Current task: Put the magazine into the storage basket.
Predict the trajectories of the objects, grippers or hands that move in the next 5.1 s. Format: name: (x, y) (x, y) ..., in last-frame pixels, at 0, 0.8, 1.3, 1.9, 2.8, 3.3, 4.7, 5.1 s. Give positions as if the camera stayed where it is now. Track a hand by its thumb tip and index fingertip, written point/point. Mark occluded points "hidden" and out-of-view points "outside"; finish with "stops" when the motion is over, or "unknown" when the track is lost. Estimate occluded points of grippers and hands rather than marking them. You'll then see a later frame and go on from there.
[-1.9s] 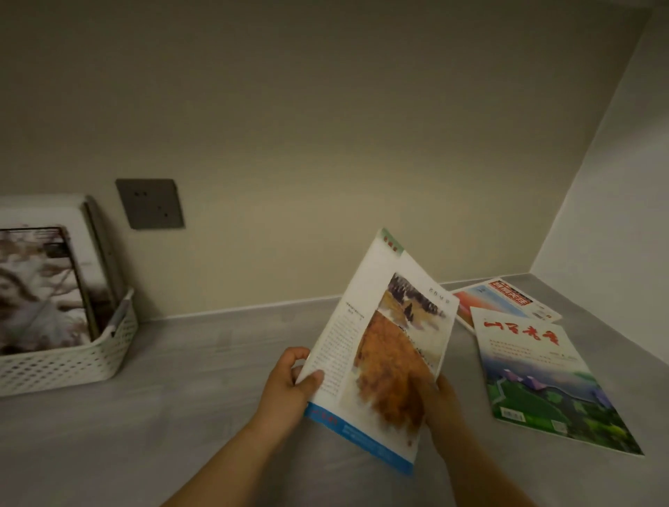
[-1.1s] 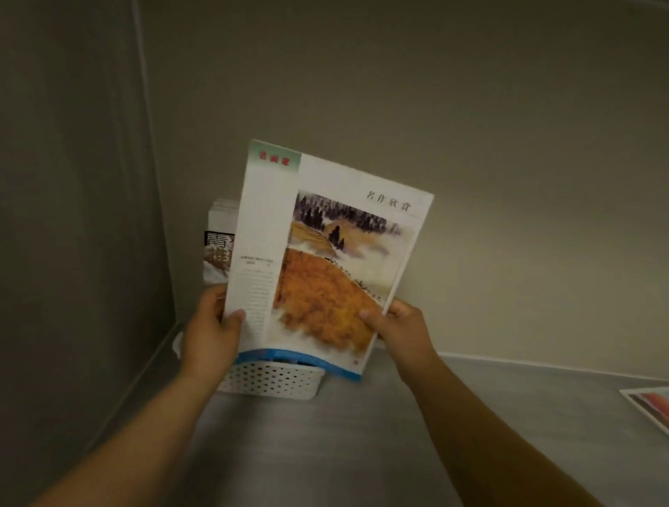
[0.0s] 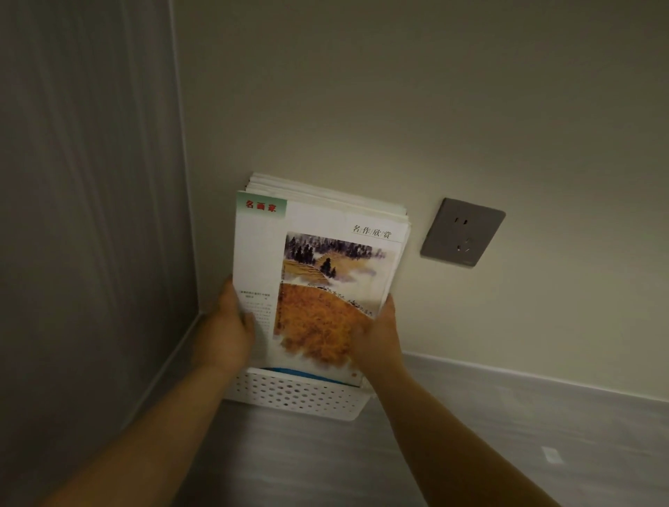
magazine with orange landscape painting: (314, 290) (293, 281) (293, 281) (293, 281) (293, 281) (293, 281) hidden hidden
green and white magazine with red calligraphy: outside outside outside outside outside outside (310, 276) (314, 290)
left hand: (250, 311)/(239, 277) (367, 386)/(367, 368) outside outside outside outside (226, 309)/(225, 306) (232, 306)/(230, 302)
right hand: (353, 320)/(376, 288) (491, 392)/(484, 384) outside outside outside outside (376, 324)/(371, 322) (376, 337)/(375, 331)

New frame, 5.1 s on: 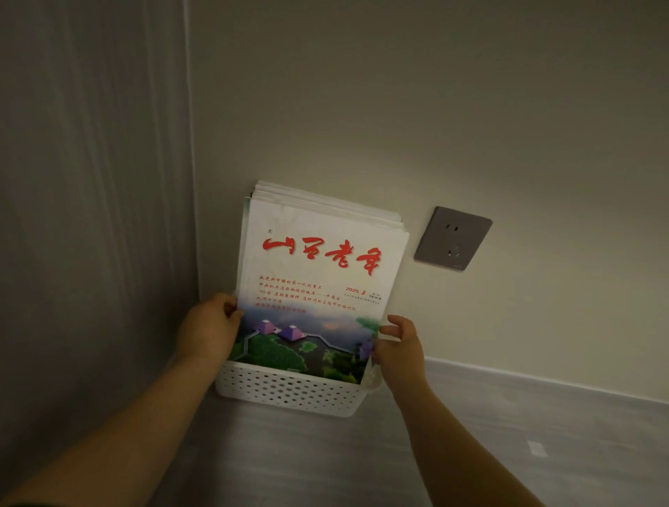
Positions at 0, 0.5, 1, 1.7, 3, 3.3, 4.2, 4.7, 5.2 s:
Special Focus magazine with pink sunset cover: outside outside outside outside outside outside (549, 384) (313, 268) (308, 308)
left hand: (237, 307)/(235, 303) (303, 376)/(307, 356) outside outside outside outside (403, 388)/(421, 396) (228, 324)/(225, 321) (235, 336)/(231, 331)
right hand: (373, 337)/(372, 331) (398, 363)/(395, 338) outside outside outside outside (548, 416)/(549, 390) (353, 302)/(348, 294) (345, 333)/(338, 321)

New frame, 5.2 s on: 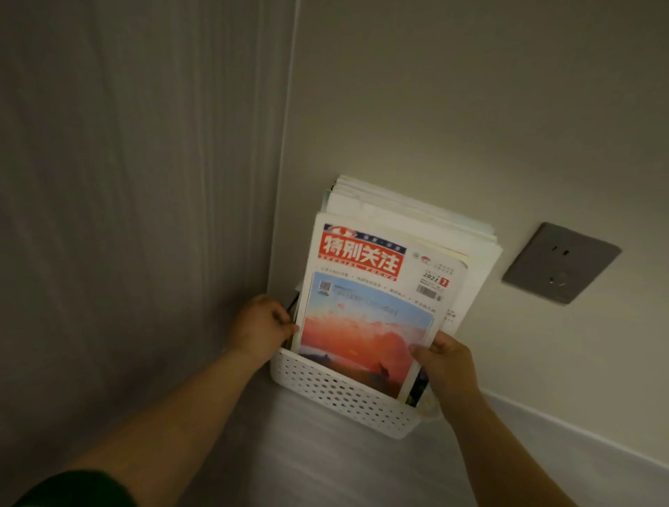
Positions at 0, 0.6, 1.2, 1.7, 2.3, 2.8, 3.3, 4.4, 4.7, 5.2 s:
green and white magazine with red calligraphy: (460, 277) (460, 277) (460, 277) (426, 344) hidden hidden hidden hidden hidden hidden
Special Focus magazine with pink sunset cover: (373, 314) (376, 309) (374, 312) (325, 383) outside outside hidden hidden hidden hidden
white perforated storage basket: (343, 396) (345, 392) (343, 396) outside outside hidden hidden hidden hidden hidden
left hand: (295, 326)/(293, 321) (307, 331)/(294, 302) (306, 328)/(295, 313) (245, 428)/(239, 444) outside outside outside unknown
right hand: (409, 348)/(403, 333) (418, 355)/(419, 363) (390, 348)/(421, 345) (361, 394)/(386, 373) outside outside/(321, 486) outside outside outside outside

